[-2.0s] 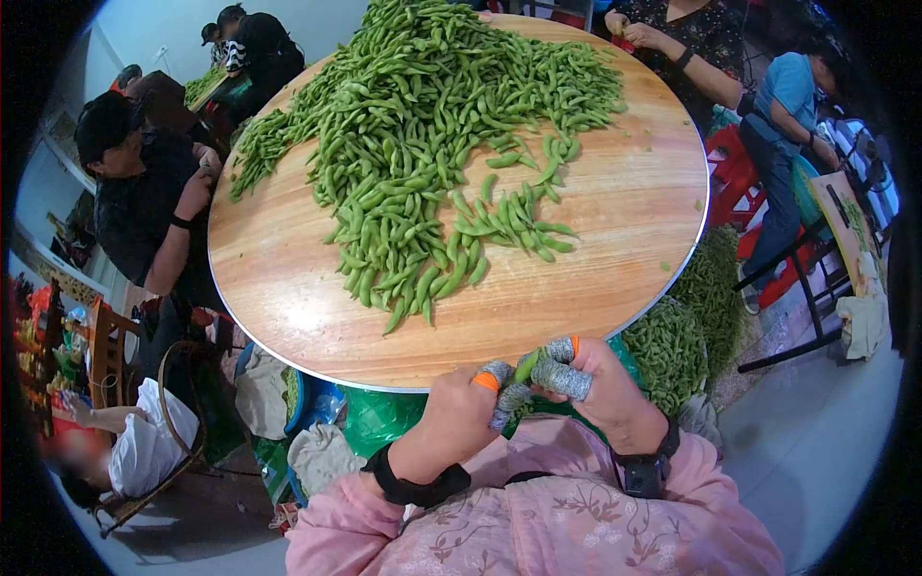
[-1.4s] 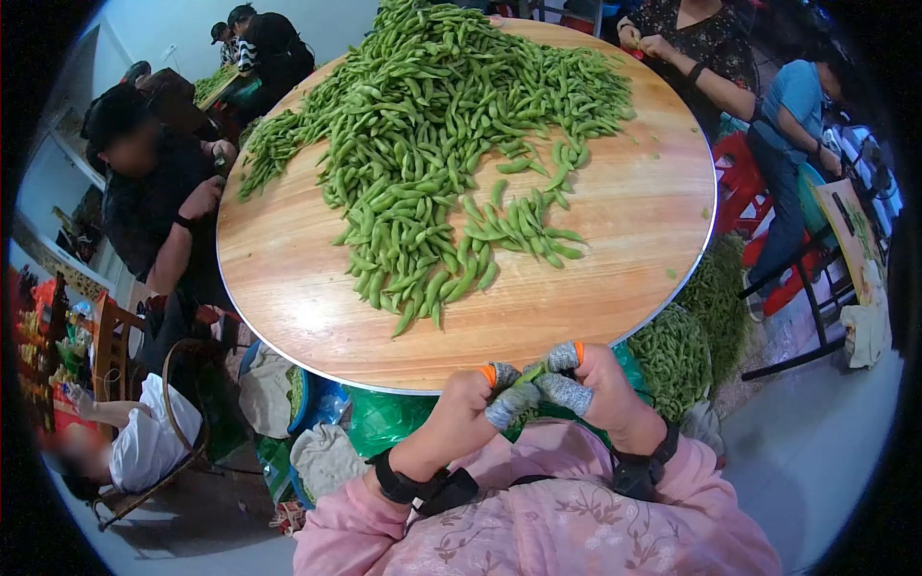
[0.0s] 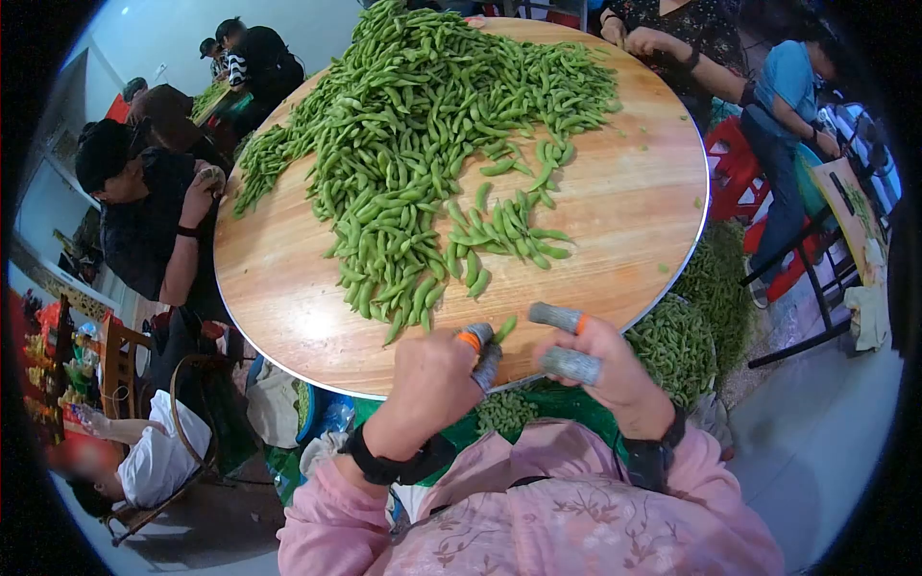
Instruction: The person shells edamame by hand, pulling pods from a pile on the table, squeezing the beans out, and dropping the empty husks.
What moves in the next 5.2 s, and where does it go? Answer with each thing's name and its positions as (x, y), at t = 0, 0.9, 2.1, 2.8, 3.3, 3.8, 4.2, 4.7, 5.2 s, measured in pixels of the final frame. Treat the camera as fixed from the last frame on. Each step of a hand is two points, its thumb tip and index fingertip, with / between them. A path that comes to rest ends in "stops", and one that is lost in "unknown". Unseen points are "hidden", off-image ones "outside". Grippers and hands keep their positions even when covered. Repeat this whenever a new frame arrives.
green edamame pod: (503, 331) (517, 352) (495, 378) (517, 371) (523, 371) (520, 377) (509, 379) (632, 354) hidden
green edamame pod: (480, 284) (480, 284) (480, 284) (480, 284) (480, 284) (480, 284) (480, 284) (480, 284) (495, 298)
left hand: (488, 355)/(481, 336) (485, 388)/(490, 370) (482, 358)/(481, 350) (510, 394)/(504, 375) (506, 404)/(509, 377) (521, 393)/(517, 391) (507, 388)/(513, 388) (480, 350)/(480, 339) (486, 306)/(476, 298)
right hand: (549, 353)/(536, 323) (533, 362)/(522, 364) (541, 371)/(529, 345) (543, 373)/(531, 359) (541, 376)/(528, 376) (532, 386)/(526, 382) (529, 385)/(523, 382) (657, 345)/(651, 324) (577, 354)/(570, 326)

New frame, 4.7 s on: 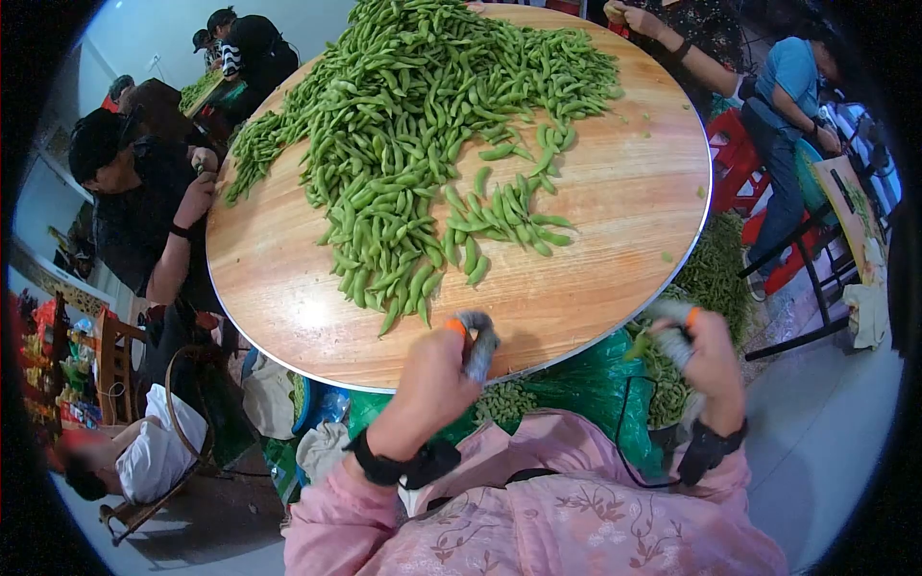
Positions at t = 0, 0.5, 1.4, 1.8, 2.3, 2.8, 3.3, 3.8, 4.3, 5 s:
green edamame pod: (478, 271) (496, 286) (514, 360) (532, 366) (528, 370) (515, 379) (511, 382) (595, 352) hidden hidden
green edamame pod: (471, 255) (471, 255) (471, 255) (471, 255) (471, 255) (471, 255) (471, 255) (471, 255) (474, 272) (518, 352)
left hand: (480, 341)/(480, 329) (486, 294)/(475, 285) (522, 381)/(515, 371) (503, 398)/(507, 377) (526, 397)/(522, 386) (498, 376)/(505, 386) (505, 379)/(505, 391) (489, 378)/(503, 368) (468, 290)/(452, 278) (502, 379)/(502, 364)
right hand: (661, 336)/(656, 315) (581, 345)/(573, 316) (544, 363)/(530, 350) (547, 377)/(533, 377) (537, 374)/(525, 376) (528, 384)/(522, 377) (524, 398)/(519, 396) (609, 350)/(601, 338) (602, 338)/(597, 318) (554, 343)/(539, 344)

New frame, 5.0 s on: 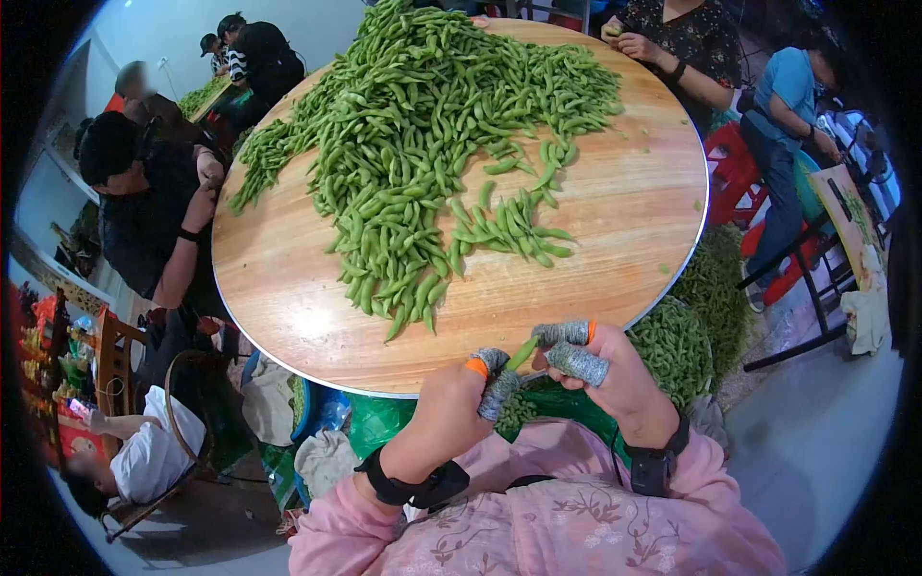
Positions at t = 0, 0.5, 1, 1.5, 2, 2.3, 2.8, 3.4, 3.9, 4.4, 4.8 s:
green edamame pod: (521, 354) (532, 366) (534, 369) (533, 374) (522, 375) (522, 378) (519, 386) (625, 342) (594, 347) hidden hidden
green edamame pod: (436, 291) (436, 291) (436, 291) (436, 291) (436, 291) (436, 291) (436, 291) (436, 291) (443, 297) (491, 348) (519, 369)
left hand: (504, 384)/(505, 369) (492, 405)/(503, 380) (489, 413)/(508, 381) (516, 399)/(511, 378) (506, 378)/(515, 397) (522, 394)/(512, 396) (500, 369)/(507, 390) (472, 353)/(463, 335) (442, 309)/(431, 301) (477, 347)/(489, 350) (497, 364)/(505, 367)
right hand: (555, 347)/(540, 349) (546, 367)/(533, 363) (553, 366)/(537, 369) (543, 376)/(533, 376) (537, 380)/(528, 376) (531, 386)/(522, 384) (533, 395)/(521, 377) (638, 340)/(635, 325) (611, 344)/(608, 329) (682, 321)/(683, 304) (543, 381)/(530, 368)

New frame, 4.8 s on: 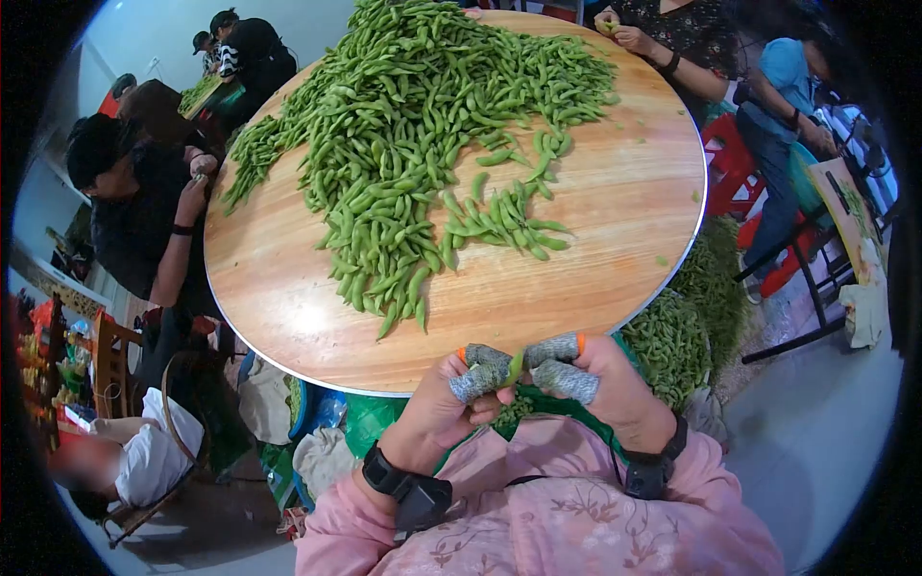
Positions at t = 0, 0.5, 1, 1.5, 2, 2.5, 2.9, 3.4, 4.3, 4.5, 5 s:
green edamame pod: (514, 367) (516, 372) (511, 370) (499, 384) (498, 384) (526, 402) hidden hidden hidden hidden hidden
green edamame pod: (415, 289) (415, 289) (415, 289) (415, 289) (415, 289) (415, 289) (425, 281) (473, 311) (510, 357) (515, 360) (514, 369)
left hand: (491, 362)/(500, 365) (496, 367)/(500, 368) (501, 403)/(498, 368) (503, 398)/(502, 387) (486, 382)/(492, 387) (499, 421)/(506, 404) (423, 278)/(406, 276) (478, 318)/(479, 289) (491, 394)/(490, 376) (488, 398)/(491, 376) (495, 405)/(492, 378)
right hand: (539, 379)/(525, 366) (534, 385)/(521, 380) (525, 376)/(518, 376) (517, 384)/(508, 378) (512, 386)/(502, 379) (549, 397)/(534, 385) (649, 356)/(641, 335) (509, 368)/(486, 328) (538, 362)/(522, 367) (538, 366)/(522, 367) (527, 367)/(516, 374)

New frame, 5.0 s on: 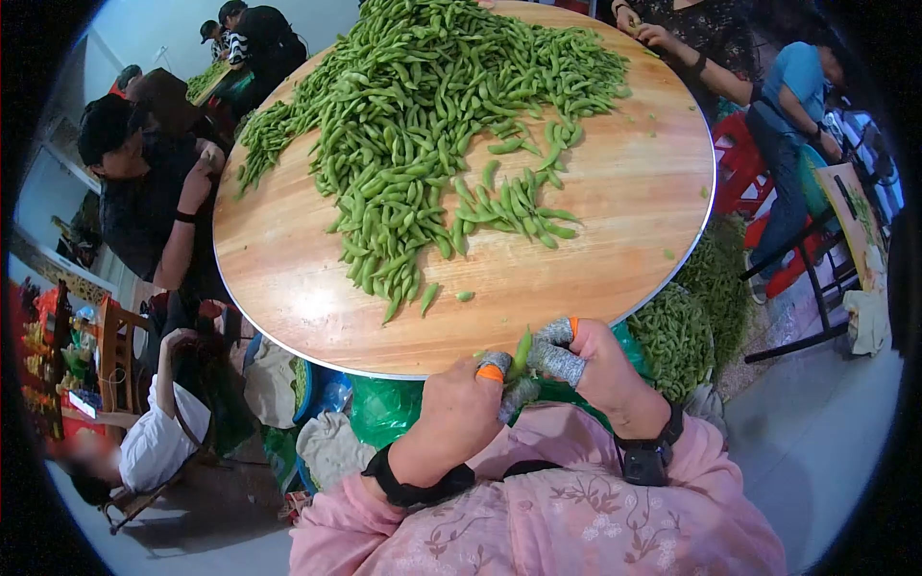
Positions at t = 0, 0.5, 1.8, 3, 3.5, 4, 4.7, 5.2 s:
green edamame pod: (521, 354) (519, 349) (515, 346) (497, 357) (506, 355) (496, 367) hidden hidden
left hand: (501, 389)/(500, 363) (499, 364)/(508, 371) (492, 363)/(496, 363) (477, 351)/(490, 355) (495, 356)/(503, 361) (487, 361)/(492, 353) (497, 367)/(496, 345) (434, 287)/(418, 279)
right hand: (535, 352)/(524, 359) (532, 357)/(516, 355) (526, 346)/(517, 349) (514, 371)/(503, 359) (519, 363)/(509, 345) (512, 378)/(497, 362) (680, 323)/(679, 316) (633, 349)/(629, 341)

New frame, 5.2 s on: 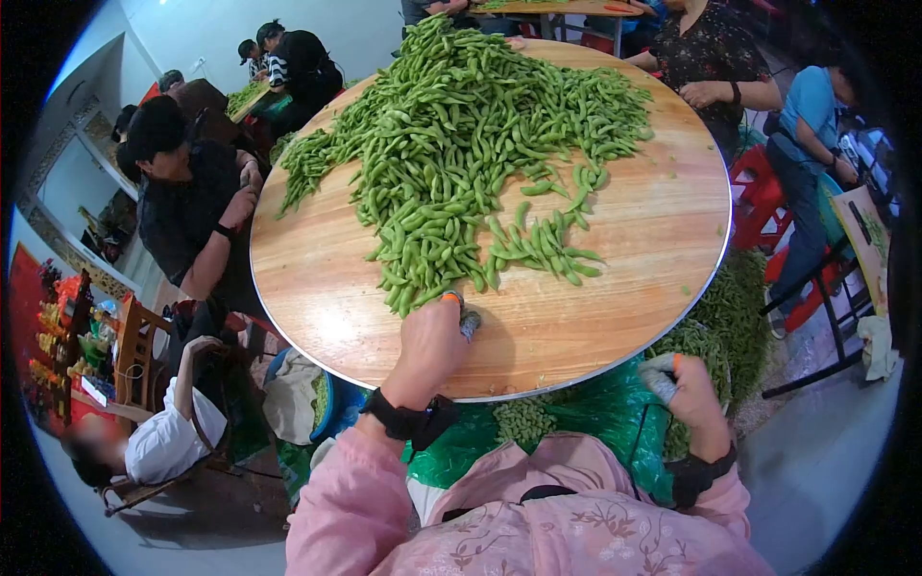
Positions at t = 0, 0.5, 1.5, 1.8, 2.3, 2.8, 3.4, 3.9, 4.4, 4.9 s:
green edamame pod: (470, 320) (519, 373) (551, 384) (553, 385) (542, 390) (543, 390) (540, 404) hidden hidden hidden
green edamame pod: hidden (494, 272) (494, 272) (494, 272) (494, 272) (494, 272) (494, 272) (494, 272) (520, 305) (548, 343)
left hand: (467, 317)/(452, 309) (509, 364)/(506, 358) (533, 409)/(538, 387) (535, 410)/(538, 391) (535, 400)/(534, 416) (536, 411)/(532, 400) (540, 409)/(542, 412) (528, 387)/(523, 375) (489, 285)/(477, 281) (549, 355)/(547, 329)
right hand: (648, 379)/(644, 371) (538, 389)/(527, 365) (566, 392)/(552, 387) (560, 387)/(553, 386) (556, 396)/(551, 390) (552, 397)/(541, 396) (554, 411)/(540, 402) (702, 354)/(703, 343) (677, 358)/(677, 341) (539, 379)/(526, 343)

